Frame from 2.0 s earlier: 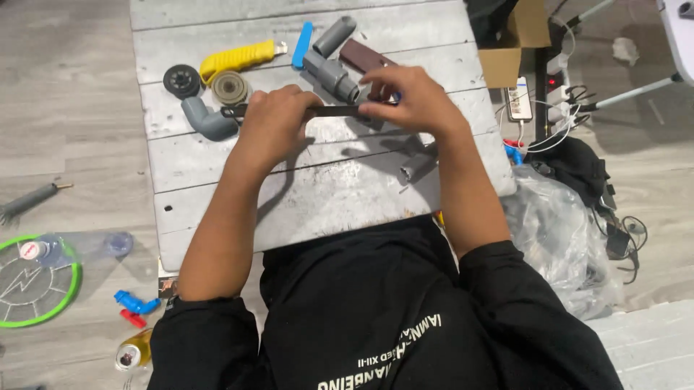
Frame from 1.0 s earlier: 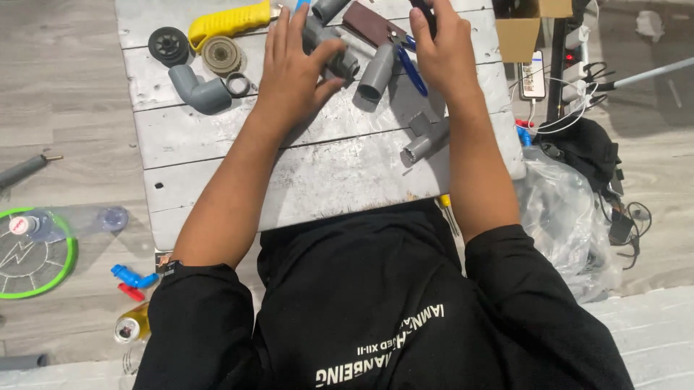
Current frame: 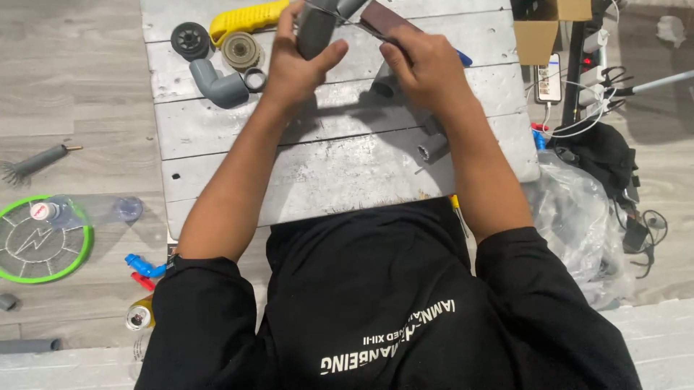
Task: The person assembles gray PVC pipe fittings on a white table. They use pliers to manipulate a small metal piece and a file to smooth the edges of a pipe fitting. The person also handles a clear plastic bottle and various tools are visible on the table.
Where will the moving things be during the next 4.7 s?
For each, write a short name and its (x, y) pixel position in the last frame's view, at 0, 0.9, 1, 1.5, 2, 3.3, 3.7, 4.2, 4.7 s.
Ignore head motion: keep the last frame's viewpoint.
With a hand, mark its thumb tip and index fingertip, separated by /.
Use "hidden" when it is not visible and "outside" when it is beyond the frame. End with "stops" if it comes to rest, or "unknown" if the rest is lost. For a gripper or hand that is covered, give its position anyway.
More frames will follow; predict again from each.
long thin metal file with black handle: (352, 23) (344, 27) (339, 26) (325, 21) (325, 20) (322, 17) (340, 16) (326, 11) (328, 8)
gray stepped PVC pipe assembly: (320, 22) (312, 31) (312, 29) (314, 27) (324, 29) (333, 31) (313, 19) (324, 20) (326, 18)
left hand: (338, 40)/(315, 11) (344, 44)/(337, 50) (342, 44)/(331, 53) (341, 52)/(336, 49) (345, 56)/(337, 47) (347, 58)/(340, 48) (338, 43)/(329, 59) (345, 43)/(333, 65) (348, 43)/(335, 61)
right hand: (386, 44)/(390, 51) (390, 45)/(402, 62) (394, 43)/(405, 59) (392, 41)/(400, 52) (392, 40)/(394, 50) (396, 29)/(400, 57) (401, 27)/(404, 53) (407, 30)/(411, 60) (406, 29)/(418, 63)

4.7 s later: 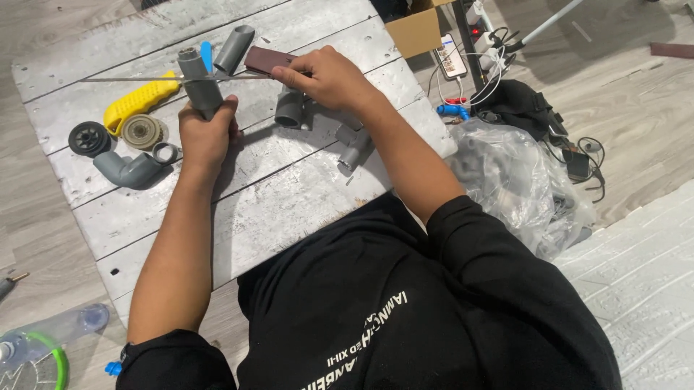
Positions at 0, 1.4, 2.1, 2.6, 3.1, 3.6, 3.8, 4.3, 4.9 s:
long thin metal file with black handle: (195, 78) hidden (308, 49) outside outside outside outside outside outside
gray stepped PVC pipe assembly: (201, 86) (209, 90) (221, 87) (227, 94) (221, 91) (196, 92) (177, 92) (175, 91) (180, 87)
left hand: (235, 98)/(229, 117) (235, 106)/(224, 115) (246, 108)/(233, 109) (249, 107)/(234, 112) (245, 108)/(234, 111) (224, 101)/(226, 115) (200, 98)/(216, 105) (199, 94)/(212, 105) (203, 91)/(214, 118)
right hand: (273, 71)/(302, 93) (321, 17)/(326, 35) (345, 13)/(363, 35) (341, 18)/(357, 20) (396, 1)/(407, 5) (384, 3)/(400, 21) (368, 0)/(385, 21) (355, 26)/(355, 27) (351, 4)/(349, 14)

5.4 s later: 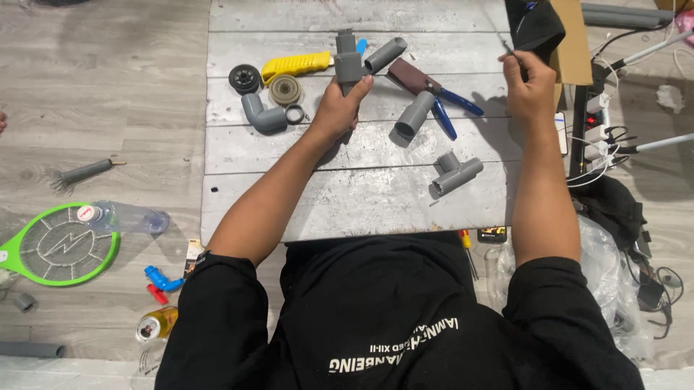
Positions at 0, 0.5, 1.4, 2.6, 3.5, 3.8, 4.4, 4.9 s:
long thin metal file with black handle: (493, 26) (405, 71) (413, 64) (408, 70) (409, 72) (411, 73) (410, 77) (396, 71)
gray stepped PVC pipe assembly: (347, 63) (358, 66) (354, 62) (365, 70) stops
left hand: (371, 77)/(363, 82) (380, 84)/(373, 94) (374, 83)/(366, 94) (384, 88)/(380, 91) (384, 90)/(374, 97) (384, 93)/(362, 81) (385, 94)/(376, 98) (384, 89)/(375, 92)
right hand: (508, 54)/(501, 58) (453, 84)/(454, 83) (466, 82)/(471, 84) (463, 82)/(462, 86) (462, 83)/(462, 92) (462, 83)/(462, 95) (462, 86)/(461, 90) (452, 86)/(449, 87)

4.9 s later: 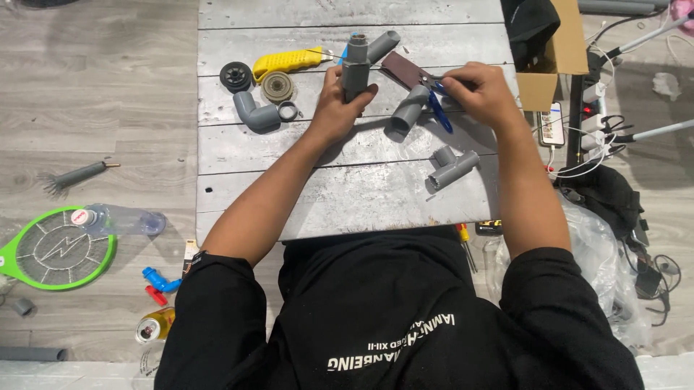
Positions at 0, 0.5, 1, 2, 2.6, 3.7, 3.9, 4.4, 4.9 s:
left hand: (376, 87)/(368, 90) (372, 89)/(370, 75) (379, 94)/(371, 101) (380, 100)/(374, 91) (380, 93)/(369, 115) (372, 82)/(367, 112) (372, 82)/(364, 113) (373, 85)/(366, 118) (372, 84)/(366, 110)
right hand: (445, 82)/(442, 82) (437, 82)/(435, 82) (442, 84)/(440, 88) (447, 84)/(445, 83) (445, 79)/(446, 82) (454, 74)/(456, 78) (455, 75)/(458, 76) (461, 81)/(455, 75) (459, 79)/(456, 77)

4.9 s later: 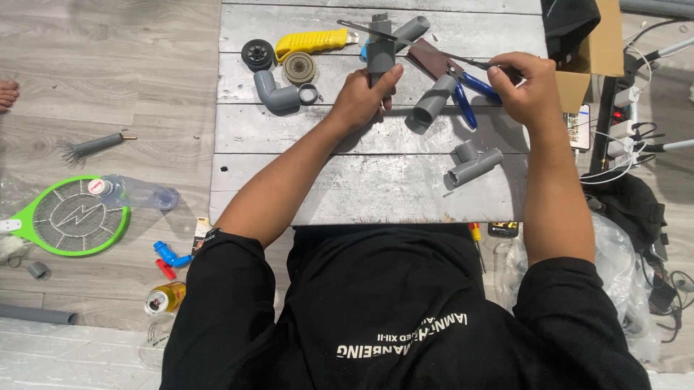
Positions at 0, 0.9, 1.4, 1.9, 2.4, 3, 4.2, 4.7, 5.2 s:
long thin metal file with black handle: (427, 50) (428, 47) (429, 47) (430, 42) (430, 46) (430, 47) (440, 34) (423, 49) (408, 58)
gray stepped PVC pipe assembly: (380, 51) (379, 50) (379, 49) (377, 44) (377, 47) (378, 48) (406, 81) (386, 51) (400, 66)
left hand: (401, 69)/(391, 97) (398, 68)/(391, 96) (398, 67)/(390, 96) (395, 63)/(392, 94) (396, 64)/(386, 67) (396, 65)/(385, 65) (407, 105)/(399, 79) (405, 70)/(395, 93) (415, 88)/(397, 100)
right hand: (491, 70)/(488, 68) (489, 67)/(487, 68) (488, 67)/(486, 68) (491, 66)/(488, 67) (489, 67)/(488, 67) (490, 67)/(488, 66) (499, 58)/(498, 62) (487, 66)/(483, 65) (475, 71)/(470, 72)

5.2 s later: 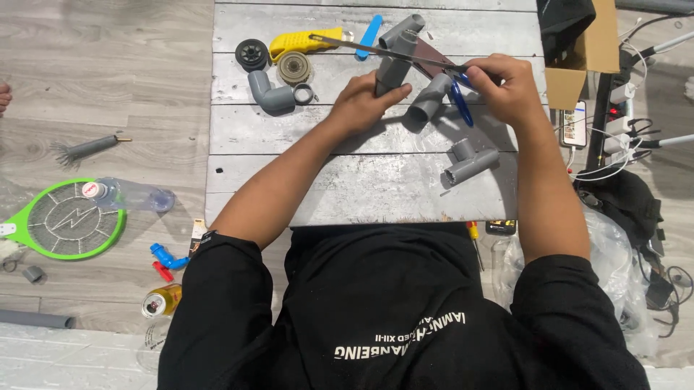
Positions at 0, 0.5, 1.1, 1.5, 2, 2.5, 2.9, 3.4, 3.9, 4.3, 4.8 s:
long thin metal file with black handle: (403, 56) (412, 55) (426, 46) (410, 55) (418, 58) (421, 56) (420, 57) (420, 57) (426, 52) (421, 58) (432, 50)
gray stepped PVC pipe assembly: (395, 64) (395, 61) (380, 46) (392, 58) (389, 60) (390, 58) (390, 58) (390, 59) (385, 52) (390, 59) (383, 52)
left hand: (410, 86)/(392, 98) (408, 83)/(396, 90) (400, 71)/(390, 90) (405, 83)/(389, 83) (404, 81)/(390, 81) (404, 82)/(391, 85) (406, 82)/(392, 84) (405, 83)/(392, 84) (402, 74)/(391, 78) (406, 81)/(390, 93) (402, 72)/(377, 64)
right hand: (471, 69)/(465, 70) (476, 67)/(473, 65) (488, 63)/(483, 62) (473, 69)/(468, 70) (479, 69)/(474, 69) (479, 68)/(474, 69) (480, 69)/(474, 68) (480, 69)/(475, 68) (485, 67)/(481, 66) (473, 72)/(468, 68) (483, 66)/(478, 62)

